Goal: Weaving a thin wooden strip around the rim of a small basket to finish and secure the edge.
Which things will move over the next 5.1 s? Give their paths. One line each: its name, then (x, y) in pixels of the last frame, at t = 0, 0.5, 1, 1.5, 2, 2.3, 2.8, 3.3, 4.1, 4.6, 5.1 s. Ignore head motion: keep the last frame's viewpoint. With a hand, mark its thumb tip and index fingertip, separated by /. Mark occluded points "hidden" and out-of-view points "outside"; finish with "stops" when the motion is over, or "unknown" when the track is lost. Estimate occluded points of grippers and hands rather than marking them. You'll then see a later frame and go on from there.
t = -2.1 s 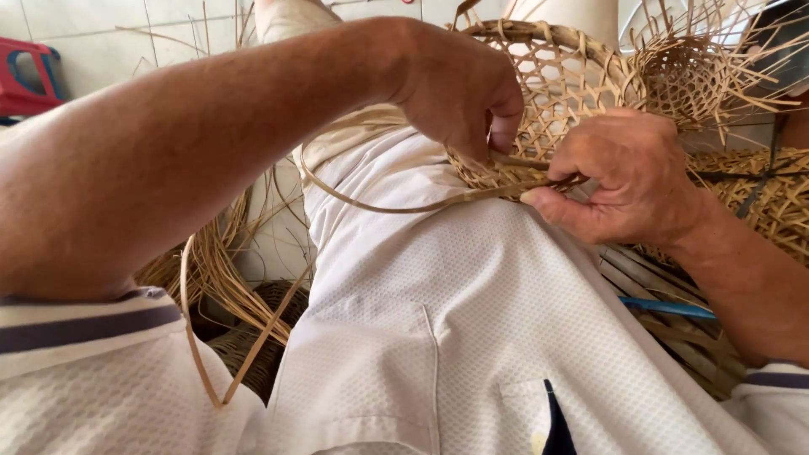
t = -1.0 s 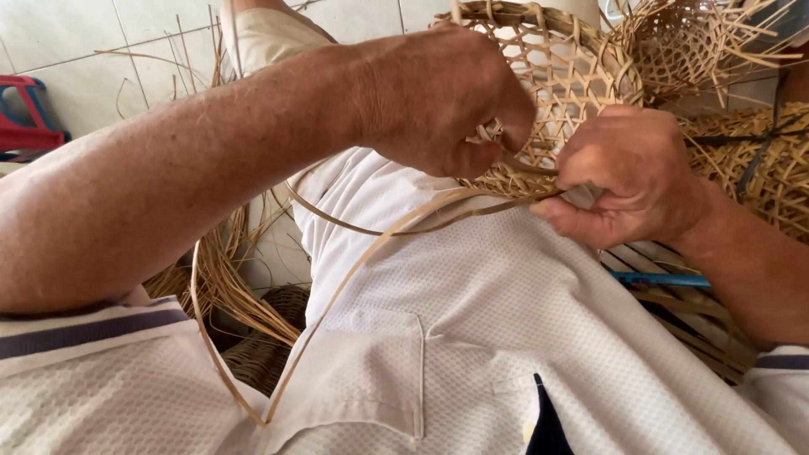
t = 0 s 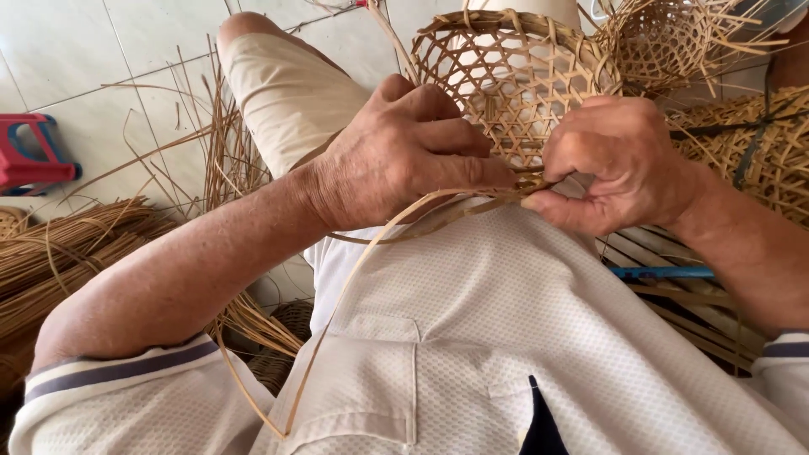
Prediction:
small open-weave bamboo basket: (512, 104) (514, 101) (512, 95) (510, 96) (499, 93) (498, 92) (497, 94) (495, 93) (500, 124) (483, 117) (492, 122)
thin bamboo binding strip: (348, 281) (354, 276) (353, 254) (355, 217) (416, 272) (360, 262) (399, 272) (386, 270) (406, 261) (353, 198) (293, 126)
left hand: (476, 196)/(510, 167) (489, 186)/(510, 159) (481, 180)/(483, 155) (438, 157)/(471, 114) (463, 144)/(439, 36) (455, 148)/(446, 107) (487, 124)/(484, 105) (473, 132)/(467, 124) (469, 104)/(490, 85) unknown
right hand: (530, 196)/(563, 185) (524, 194)/(560, 179) (523, 182)/(534, 150) (527, 168)/(535, 153) (520, 137)/(531, 128) (520, 140)/(542, 140) (527, 136)/(546, 128) (511, 141)/(531, 133) (519, 121)/(520, 114) (505, 96)/(513, 99) (500, 109)/(505, 104)

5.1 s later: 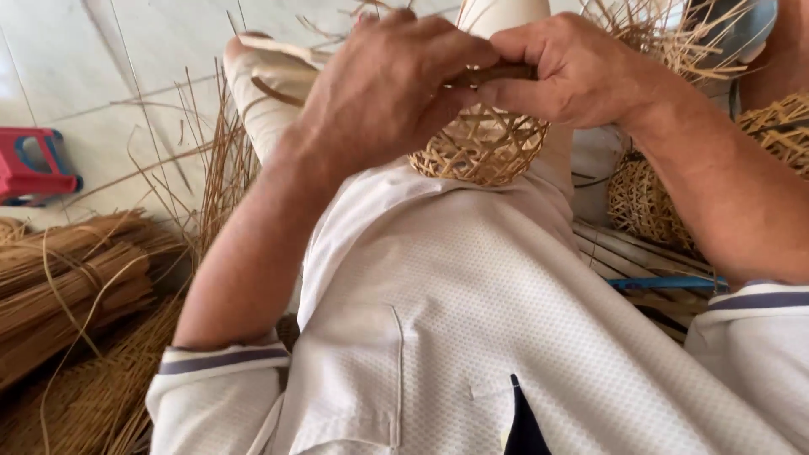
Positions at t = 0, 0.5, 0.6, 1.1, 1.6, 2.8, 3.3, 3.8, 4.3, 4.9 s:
small open-weave bamboo basket: (478, 120) (492, 116) (493, 116) (489, 117) (484, 118) (466, 120) (464, 115) (460, 117) (475, 98) (494, 107)
thin bamboo binding strip: (293, 121) (231, 45) (204, 46) (203, 36) (165, 38) (158, 45) (135, 91) (145, 99) (183, 236) (179, 36)
left hand: (478, 88)/(487, 63) (467, 99)/(485, 71) (469, 95)/(486, 72) (478, 108)/(481, 92) (478, 107)/(475, 86) (471, 92)/(465, 94) (448, 92)/(452, 86) (439, 99)/(450, 94) (405, 164)/(410, 154) (491, 90)/(467, 79)
right hand: (485, 109)/(490, 105) (525, 77)/(492, 83) (520, 78)/(492, 86) (510, 94)/(503, 119) (503, 97)/(483, 110) (493, 136)/(522, 128) (493, 126)/(532, 139) (487, 123)/(486, 118) (511, 96)/(502, 86) (527, 131)/(496, 107)

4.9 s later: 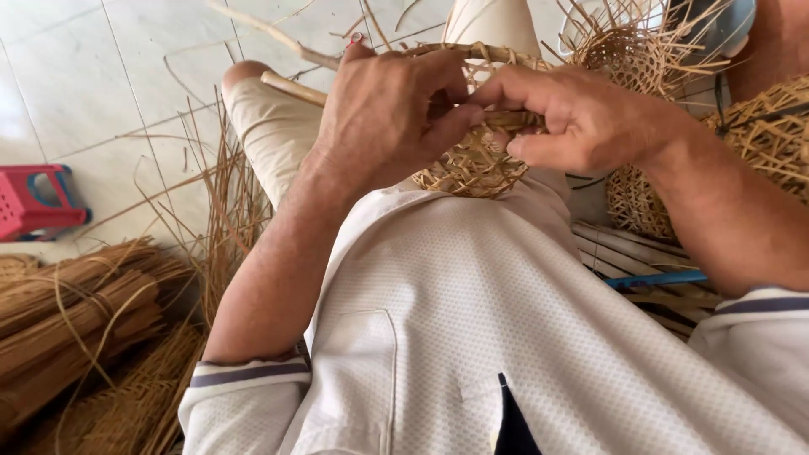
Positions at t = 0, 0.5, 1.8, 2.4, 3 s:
small open-weave bamboo basket: (483, 126) (493, 145) (481, 132) (475, 126) (478, 123)
thin bamboo binding strip: (183, 82) (386, 0) (340, 13) (267, 45) (223, 312)
left hand: (479, 111)/(455, 103) (485, 126)/(488, 117) (486, 132)/(472, 125) (466, 138)/(463, 131) (395, 123)/(425, 166)
right hand: (517, 146)/(485, 126) (512, 129)/(465, 129) (500, 127)/(485, 156) (511, 135)/(489, 145) (505, 191)/(486, 193)

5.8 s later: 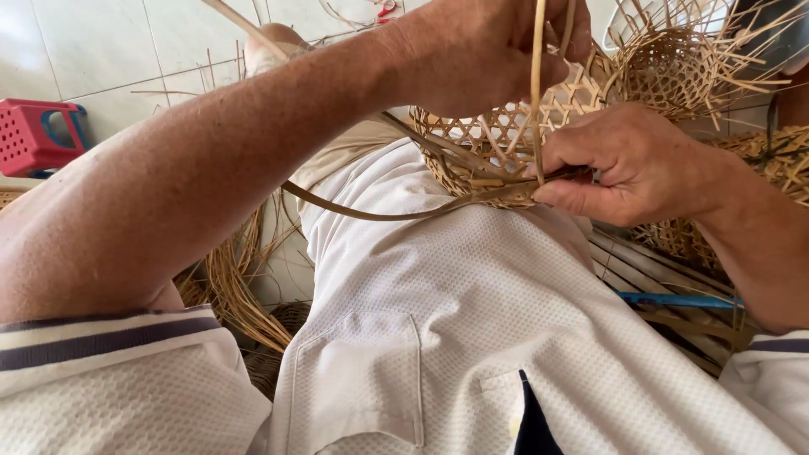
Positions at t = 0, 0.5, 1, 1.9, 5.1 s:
small open-weave bamboo basket: (512, 126) (514, 105) (507, 129) (517, 112) (516, 60)
thin bamboo binding strip: (537, 63) hidden hidden (523, 94) (319, 172)
right hand: (545, 202)/(571, 195) (547, 202)/(568, 192) (546, 201)/(563, 190) (536, 196)/(546, 186) (545, 39)/(541, 36)

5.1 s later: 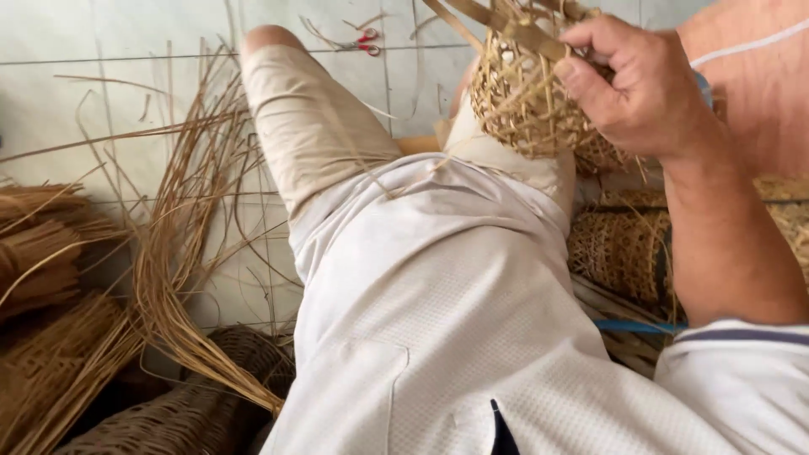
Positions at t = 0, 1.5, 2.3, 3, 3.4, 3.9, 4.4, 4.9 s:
small open-weave bamboo basket: (537, 82) (546, 121) (557, 122) (572, 134) (581, 131) (571, 131) (562, 132) (557, 136)
thin bamboo binding strip: (354, 152) (312, 23) (334, 30) (404, 219) (409, 235) (407, 266) (404, 270) (406, 273)
left hand: (128, 346)/(135, 309) (536, 142)/(552, 123) (527, 139)/(536, 121) (520, 107)/(509, 112) (520, 122)/(516, 107) (501, 202)/(532, 170) (493, 190)/(514, 168) (517, 179)/(531, 150)
right hand: (565, 68)/(561, 65) (575, 162)/(554, 142) (569, 187)/(546, 174) (562, 214)/(538, 186) (561, 212)/(533, 185) (563, 208)/(534, 184) (559, 202)/(527, 180) (576, 194)/(540, 170)

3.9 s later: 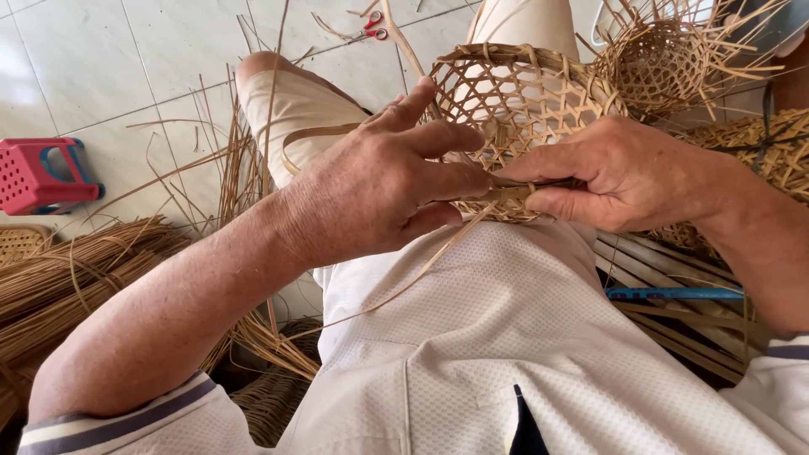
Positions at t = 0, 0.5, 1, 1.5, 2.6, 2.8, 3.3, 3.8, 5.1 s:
small open-weave bamboo basket: (525, 129) (519, 129) (517, 133) (522, 196) (521, 185) (518, 181) (519, 163) (518, 167) (544, 173)
thin bamboo binding strip: (379, 303) (381, 304) (388, 303) (412, 332) (408, 313) (412, 309) (412, 303) (409, 303) (427, 303)
left hand: (457, 226)/(482, 187) (452, 210)/(469, 183) (480, 191)/(485, 158) (528, 147)/(522, 138) (518, 154)/(515, 129) (513, 142)/(507, 121) (518, 112)/(489, 101) (526, 155)/(505, 126) (546, 166)/(541, 138)
right hand: (541, 210)/(500, 192) (535, 203)/(496, 186) (555, 191)/(512, 169) (601, 174)/(548, 170) (581, 183)/(523, 143) (572, 175)/(527, 127) (564, 125)/(529, 97) (563, 177)/(528, 147) (573, 142)/(547, 173)

